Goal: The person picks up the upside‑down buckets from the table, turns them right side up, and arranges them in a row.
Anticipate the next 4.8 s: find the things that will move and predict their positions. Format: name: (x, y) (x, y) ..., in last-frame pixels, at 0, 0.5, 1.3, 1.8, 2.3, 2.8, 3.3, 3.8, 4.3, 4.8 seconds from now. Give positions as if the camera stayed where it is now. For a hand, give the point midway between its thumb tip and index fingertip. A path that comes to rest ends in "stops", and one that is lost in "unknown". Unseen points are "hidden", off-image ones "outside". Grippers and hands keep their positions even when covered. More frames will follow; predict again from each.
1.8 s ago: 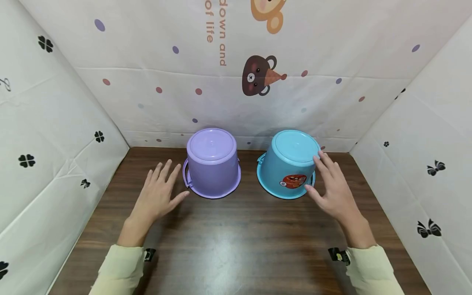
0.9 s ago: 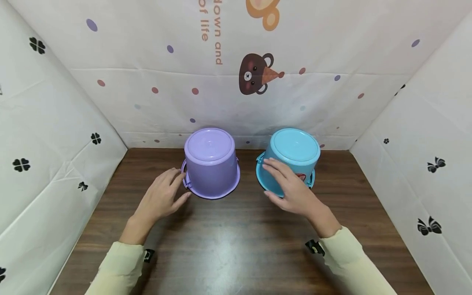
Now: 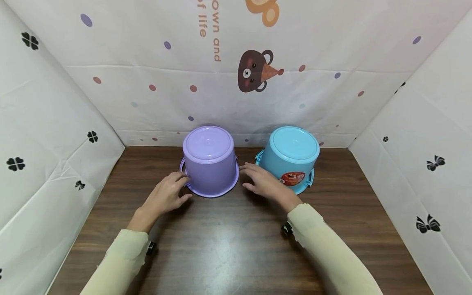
left hand: (190, 189) (189, 190) (185, 188) (184, 189) (183, 188) (183, 188) (182, 187) (183, 189) (180, 189) (176, 188)

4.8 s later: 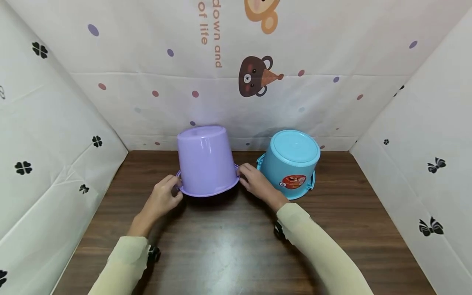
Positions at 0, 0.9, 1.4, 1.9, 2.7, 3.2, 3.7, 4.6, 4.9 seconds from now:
left hand: (178, 191) (175, 186) (176, 182) (173, 177) (172, 162) (172, 155) (171, 148) (170, 140) (171, 137)
right hand: (240, 178) (240, 180) (241, 182) (242, 177) (241, 164) (240, 153) (238, 143) (234, 139) (234, 138)

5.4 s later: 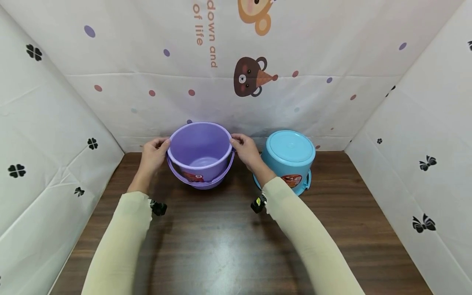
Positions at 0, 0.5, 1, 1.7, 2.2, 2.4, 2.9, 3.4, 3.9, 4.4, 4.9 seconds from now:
left hand: (168, 140) (168, 140) (169, 140) (166, 137) (161, 132) (164, 133) (175, 137) (198, 147) (223, 162) (246, 175) (258, 180)
right hand: (231, 137) (231, 137) (231, 135) (233, 133) (235, 130) (237, 130) (259, 136) (306, 155) (325, 176) (322, 181) (315, 185)

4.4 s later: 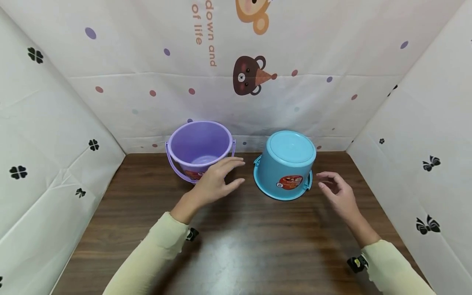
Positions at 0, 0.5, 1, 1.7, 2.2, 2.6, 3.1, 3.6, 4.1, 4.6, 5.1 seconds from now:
left hand: (246, 174) (258, 179) (257, 179) (259, 183) (258, 185) (258, 184) (259, 186) (258, 186) (257, 179) stops
right hand: (323, 179) (316, 183) (310, 189) (310, 194) (309, 191) (309, 190) (309, 190) (309, 191) (309, 192) (311, 190) (313, 189)

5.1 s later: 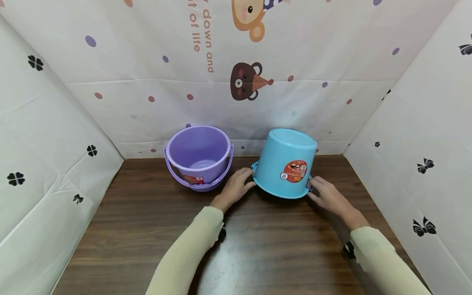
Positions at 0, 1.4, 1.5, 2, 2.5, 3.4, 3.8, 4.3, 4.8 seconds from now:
turquoise plastic bucket: (286, 163) (283, 156) (283, 156) (281, 162) (280, 165) (281, 160) stops
left hand: (257, 181) (253, 172) (253, 171) (252, 168) (253, 162) (251, 146) stops
right hand: (311, 192) (316, 180) (316, 180) (316, 177) (317, 169) (318, 151) (318, 145) (316, 141) (313, 141)

